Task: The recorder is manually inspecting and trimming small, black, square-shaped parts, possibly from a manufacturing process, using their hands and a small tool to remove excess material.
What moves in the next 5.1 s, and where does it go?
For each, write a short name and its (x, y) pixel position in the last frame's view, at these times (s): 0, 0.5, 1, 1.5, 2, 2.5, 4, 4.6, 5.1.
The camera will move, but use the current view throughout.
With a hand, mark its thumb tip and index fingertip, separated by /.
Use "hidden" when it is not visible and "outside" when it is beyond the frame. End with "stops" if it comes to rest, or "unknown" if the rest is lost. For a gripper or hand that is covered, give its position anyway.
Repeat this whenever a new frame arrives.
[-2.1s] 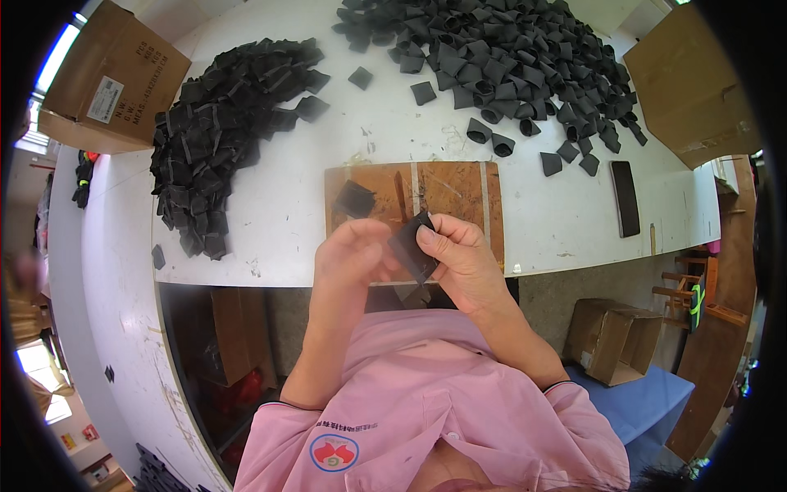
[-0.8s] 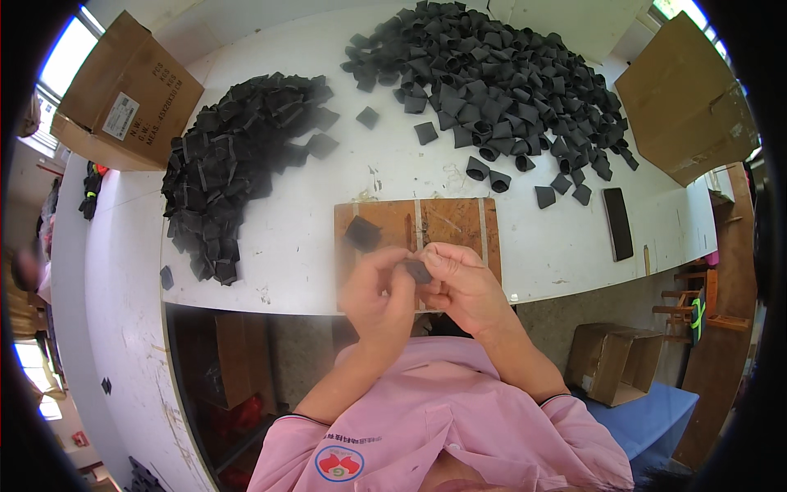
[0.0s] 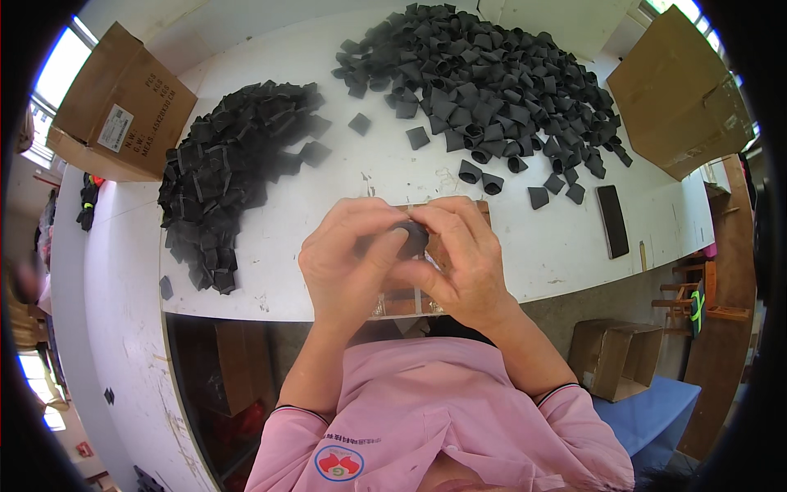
small black fabric sleeve: (406, 240) (373, 242) (403, 227) (387, 231) (377, 227) hidden hidden hidden hidden
small black fabric sleeve: hidden hidden hidden hidden hidden (381, 277) (404, 267) (397, 240) (363, 229)
left hand: (389, 238)/(390, 208) (346, 243)/(353, 237) (391, 233)/(388, 218) (381, 237)/(377, 228) (371, 232)/(366, 214) (364, 263)/(363, 263) (383, 266)/(380, 252) (374, 234)/(363, 203) (325, 223)/(339, 223)
right hand: (399, 253)/(417, 216) (398, 250)/(406, 239) (402, 245)/(405, 233) (393, 244)/(409, 243) (404, 233)/(416, 228) (406, 285)/(412, 274) (418, 258)/(415, 278) (400, 225)/(404, 227) (394, 244)/(404, 222)

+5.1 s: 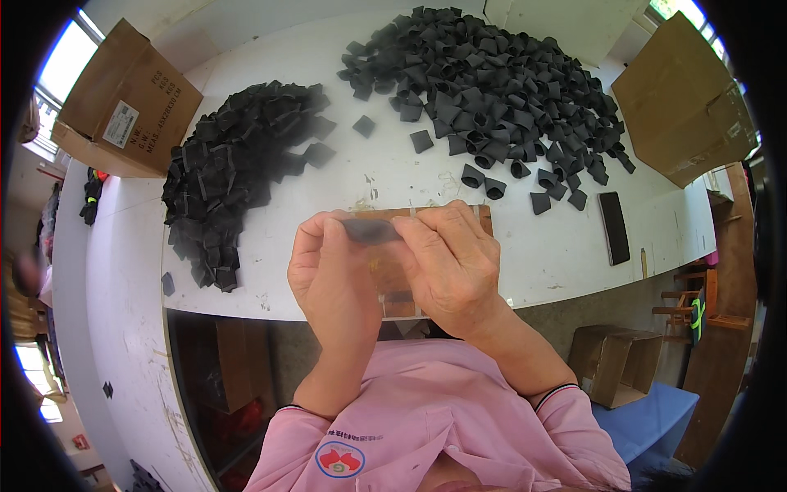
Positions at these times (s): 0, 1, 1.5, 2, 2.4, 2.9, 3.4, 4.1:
small black fabric sleeve: (368, 230) (401, 239) hidden hidden hidden hidden hidden hidden
large bunch of flat black sleeves: hidden hidden (291, 142) (290, 138) (302, 167) (325, 221) (322, 241) (324, 245)
small cluster of black sleeves: hidden hidden (304, 93) (304, 93) (304, 93) (304, 93) (304, 93) (337, 102)
left hand: (331, 224)/(344, 223) (400, 247)/(393, 243) (319, 142)/(296, 115) (309, 129)/(306, 121) (302, 153)/(311, 144) (311, 236)/(328, 224) (320, 284)/(343, 252) (357, 140)/(345, 96)
right hand: (398, 246)/(409, 225) (416, 243)/(417, 231) (455, 195)/(466, 174) (454, 214)/(457, 207) (454, 214)/(456, 210) (454, 209)/(455, 207) (455, 210)/(455, 207) (453, 214)/(453, 214)

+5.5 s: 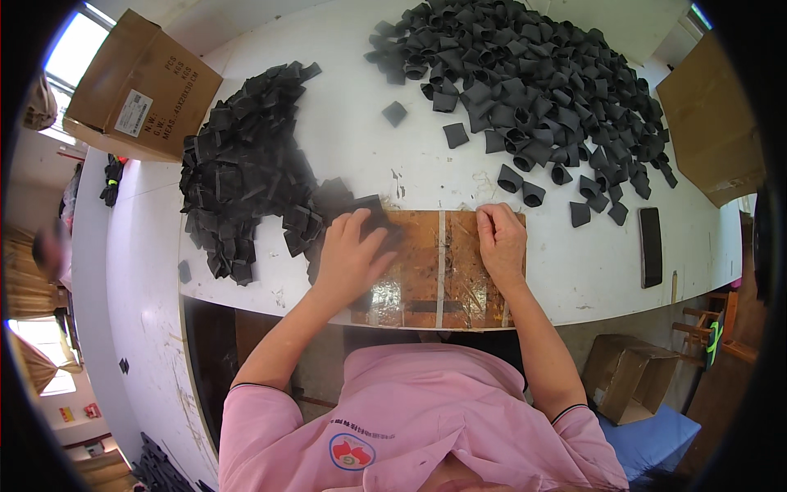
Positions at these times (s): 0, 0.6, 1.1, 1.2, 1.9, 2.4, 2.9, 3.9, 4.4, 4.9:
large bunch of flat black sleeves: (336, 230) (337, 251) (337, 264) stops
small black fabric sleeve: hidden (394, 245) (401, 247) (418, 285) (453, 292) (451, 302) (446, 294) (418, 266) (394, 266) (399, 264)
left hand: (391, 254)/(382, 230) (368, 234)/(355, 218) (395, 264)/(399, 255) (400, 296)/(411, 288) (439, 305)/(435, 302) (439, 308)/(439, 290) (405, 293)/(410, 273) (383, 262)/(399, 238) (361, 268)/(374, 257) (372, 272)/(376, 262)
right hand: (483, 215)/(484, 214) (496, 233)/(493, 233) (466, 292)/(461, 293) (453, 292)/(444, 298) (463, 294)/(475, 281) (458, 296)/(458, 291) (467, 281)/(459, 303) (424, 246)/(429, 275) (410, 289)/(429, 260) (428, 275)/(437, 265)

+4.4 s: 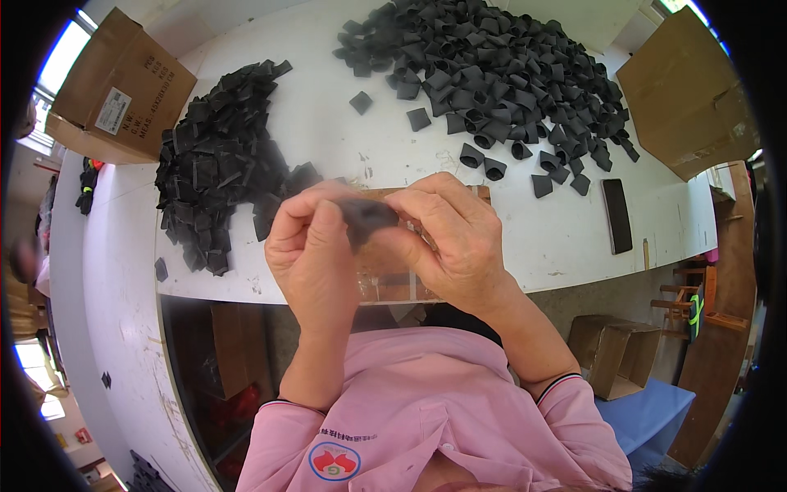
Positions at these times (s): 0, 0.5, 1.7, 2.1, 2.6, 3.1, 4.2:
small black fabric sleeve: (365, 219) (370, 223) (437, 150) stops
small black fabric sleeve: hidden hidden (426, 285) (407, 266) (412, 271) (373, 213) (364, 215)
left hand: (335, 210)/(347, 201) (345, 223)/(348, 215) (394, 268)/(398, 263) (400, 272)/(397, 270) (402, 273)/(398, 258) (337, 223)/(349, 204) (317, 216)/(335, 211)
right hand: (381, 236)/(397, 205) (397, 227)/(406, 214) (429, 252)/(424, 259) (425, 258)/(435, 243) (423, 263)/(417, 262) (389, 183)/(391, 213) (389, 215)/(390, 200)

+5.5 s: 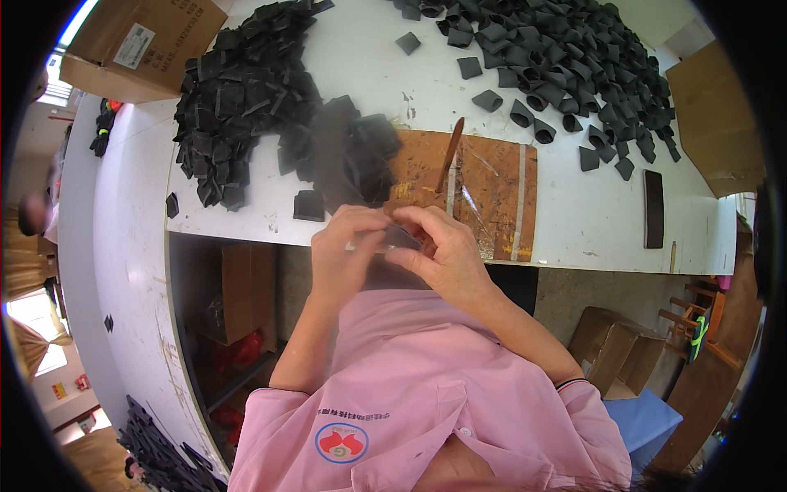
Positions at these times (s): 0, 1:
small black fabric sleeve: (396, 236) (436, 208)
left hand: (379, 231)/(379, 223) (433, 223)/(435, 222)
right hand: (398, 249)/(407, 223) (447, 235)/(457, 226)

